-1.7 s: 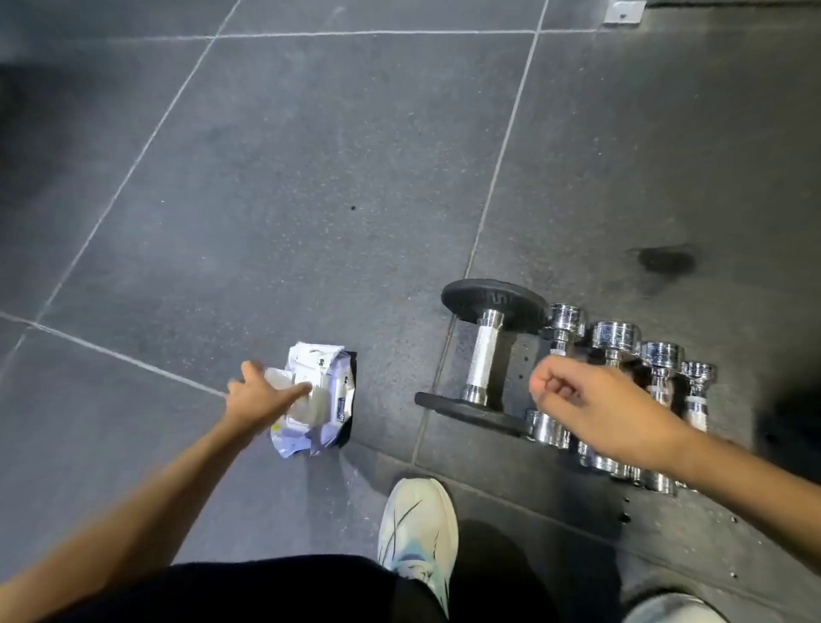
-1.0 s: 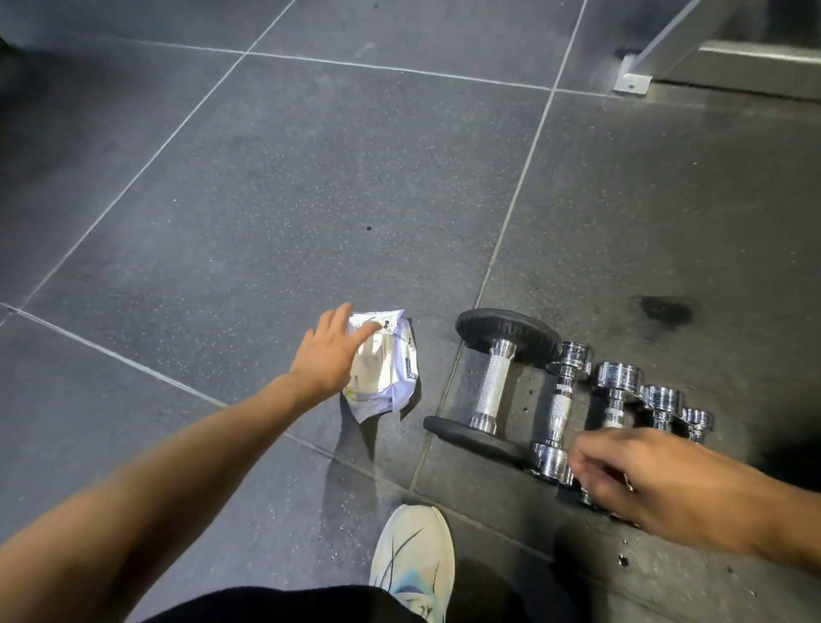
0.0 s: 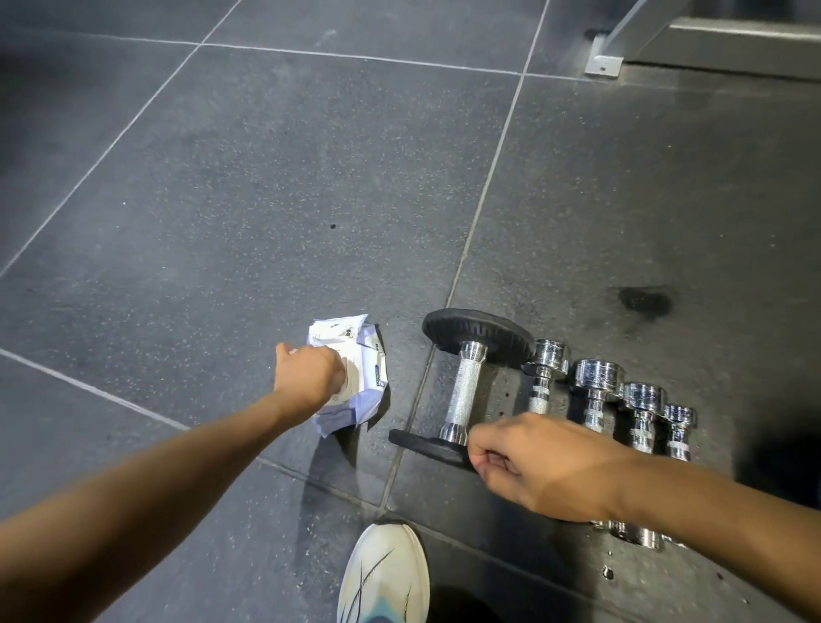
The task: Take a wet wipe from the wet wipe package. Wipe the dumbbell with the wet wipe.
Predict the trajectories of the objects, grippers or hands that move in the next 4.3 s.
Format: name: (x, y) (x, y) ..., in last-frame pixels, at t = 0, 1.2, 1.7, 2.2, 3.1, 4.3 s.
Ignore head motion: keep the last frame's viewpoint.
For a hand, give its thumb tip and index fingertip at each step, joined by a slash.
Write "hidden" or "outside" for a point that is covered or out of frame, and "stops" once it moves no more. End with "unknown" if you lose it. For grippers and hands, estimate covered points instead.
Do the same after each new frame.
white wet wipe: hidden (346, 322) (483, 368) (488, 420) (485, 391) (450, 405)
left hand: (327, 368)/(321, 386) (323, 330)/(326, 335) (450, 363)/(457, 379) (443, 371)/(437, 381) (437, 352)/(437, 342) (424, 393)/(426, 397)
right hand: (482, 468)/(488, 475) (495, 439)/(502, 450) (525, 342)/(506, 350) (522, 408)/(520, 402) (529, 403)/(521, 388) (450, 381)/(445, 383)

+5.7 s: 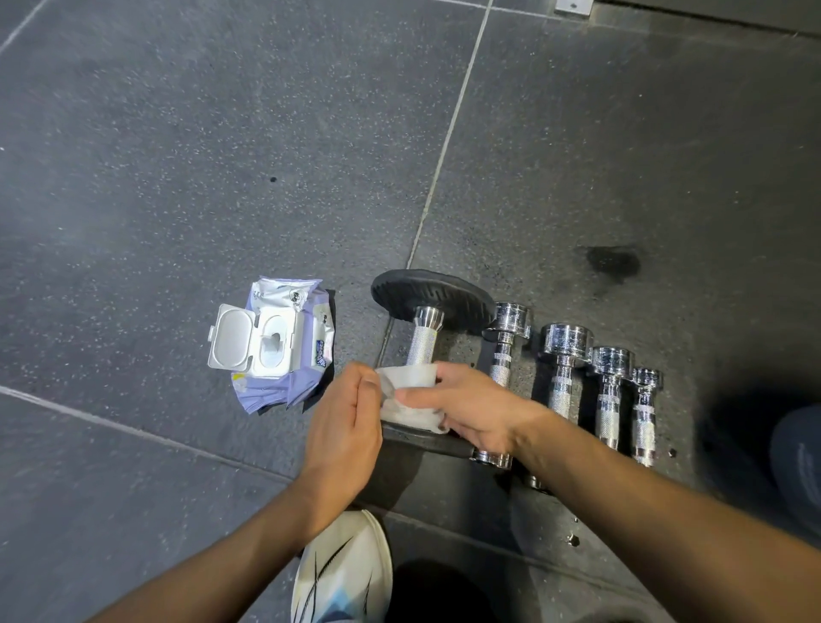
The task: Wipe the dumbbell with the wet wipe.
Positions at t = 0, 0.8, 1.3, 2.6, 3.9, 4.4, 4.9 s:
white wet wipe: (410, 394) (426, 397) (413, 387) (435, 392) (439, 366) (437, 359) (429, 352)
left hand: (367, 376)/(378, 399) (372, 378)/(381, 400) (381, 380)/(387, 402) (389, 384)/(395, 402) (393, 385)/(400, 405) stops
right hand: (396, 401)/(394, 388) (411, 407)/(415, 386) (389, 400)/(391, 378) (422, 403)/(419, 383) (442, 326)/(425, 338) (457, 322)/(433, 335) (429, 313)/(423, 330)

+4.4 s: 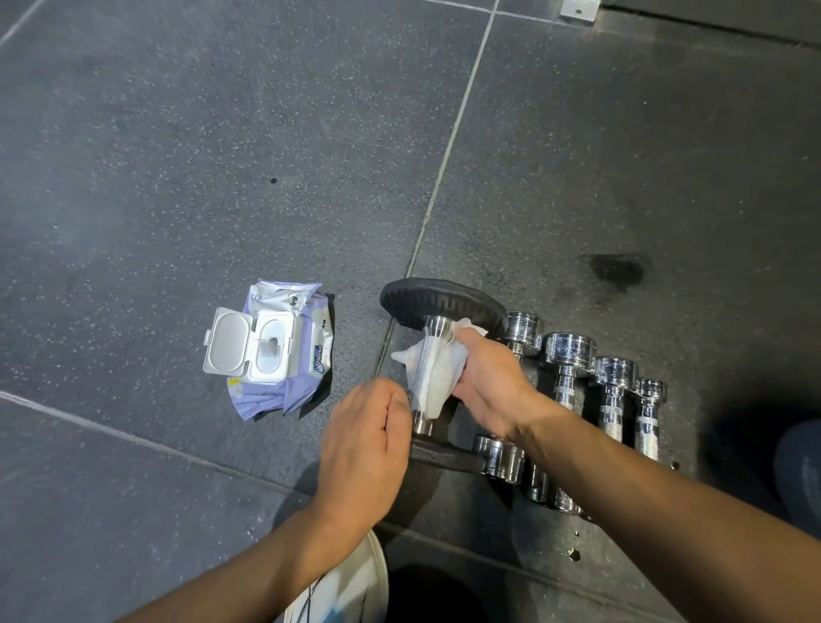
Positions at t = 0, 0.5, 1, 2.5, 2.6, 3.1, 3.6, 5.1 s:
white wet wipe: (437, 366) (430, 360) (431, 383) (420, 376) (417, 387) (421, 391) (419, 392) (417, 353)
right hand: (458, 329)/(434, 341) (430, 320)/(424, 337) (439, 360)/(409, 374) (409, 370)/(395, 369) (398, 391)/(387, 380) (405, 412)/(389, 387) (394, 411)/(394, 390) (418, 326)/(406, 328)

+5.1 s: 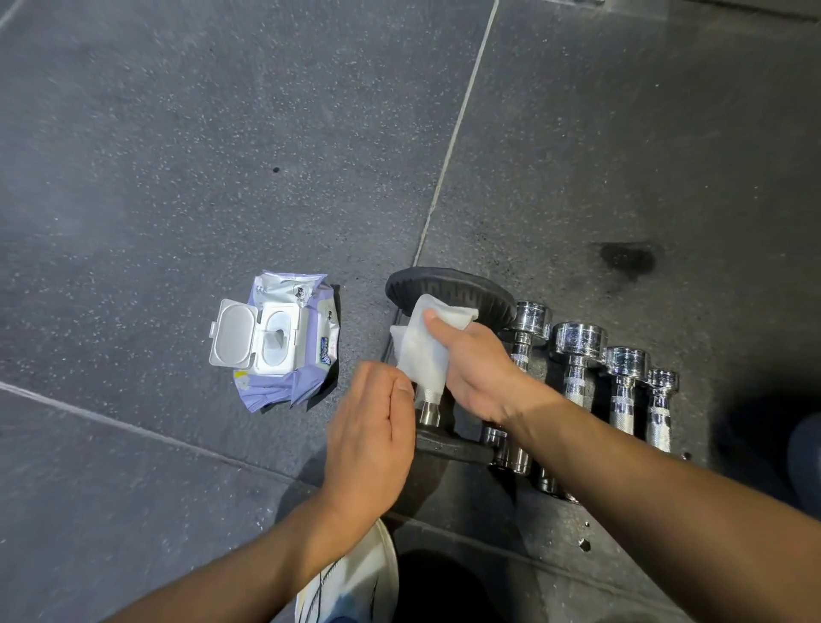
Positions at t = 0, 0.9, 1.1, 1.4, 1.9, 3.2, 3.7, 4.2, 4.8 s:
white wet wipe: (425, 344) (427, 379) (430, 390) (494, 377) (516, 315) (510, 362) (502, 412) (520, 451) (499, 448)
right hand: (426, 317)/(413, 319) (402, 383)/(394, 373) (402, 393)/(409, 388) (497, 349)/(499, 365) (514, 341)/(518, 290) (523, 388)/(506, 370) (501, 451)/(488, 406) (520, 519)/(519, 460) (502, 513)/(497, 450)

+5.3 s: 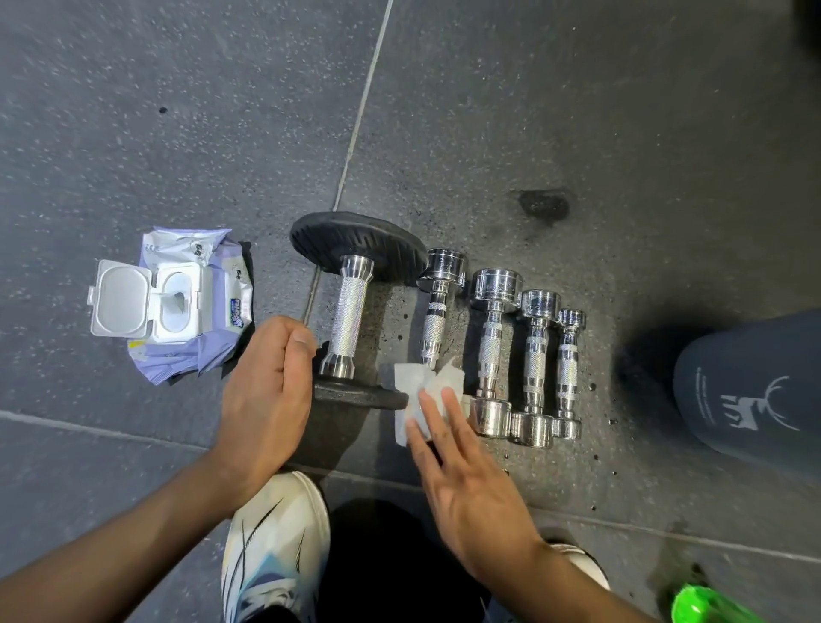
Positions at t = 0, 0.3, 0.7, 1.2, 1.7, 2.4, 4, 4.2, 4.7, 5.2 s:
white wet wipe: (426, 396) (427, 400) (433, 375) (416, 382) (414, 370) (431, 333) (433, 337) (436, 304) (465, 256) (427, 319)
right hand: (445, 466)/(418, 417) (428, 481)/(427, 422) (442, 408)/(440, 347) (425, 446)/(415, 395) (427, 408)/(396, 384) (465, 367)/(427, 334) (470, 365)/(446, 318) (458, 321)/(453, 303) (489, 267)/(472, 260) (470, 380)/(431, 327)

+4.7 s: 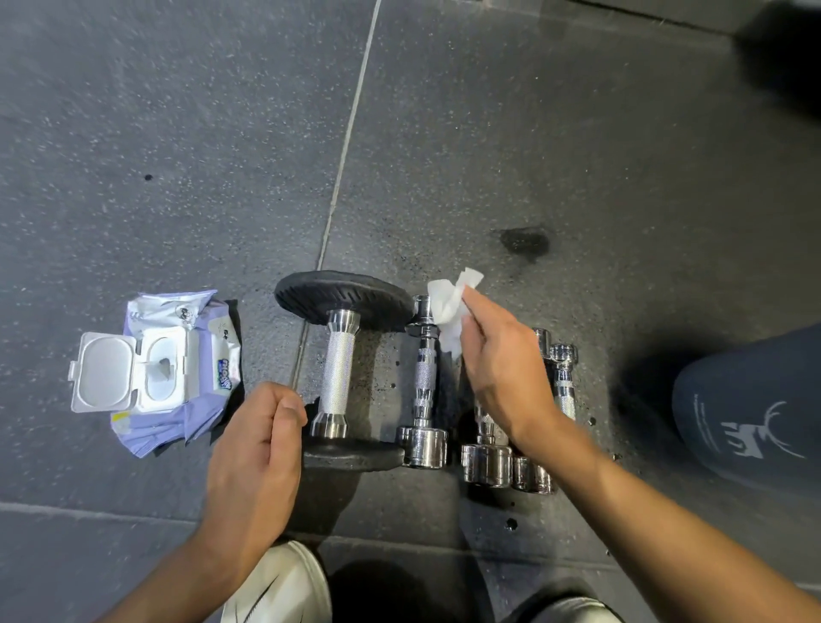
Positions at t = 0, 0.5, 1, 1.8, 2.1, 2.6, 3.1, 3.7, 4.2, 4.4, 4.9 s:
white wet wipe: (452, 304) (419, 367) (500, 330) (497, 384) (486, 415) (471, 394) (466, 432) (475, 463) (463, 446) (455, 446) (334, 381)
right hand: (476, 314)/(459, 308) (467, 427)/(423, 374) (533, 341)/(513, 328) (520, 416)/(484, 393) (513, 435)/(483, 412) (501, 440)/(467, 403) (485, 479)/(472, 453) (471, 486)/(466, 468) (469, 471)/(456, 454) (463, 450)/(454, 437) (377, 410)/(310, 404)

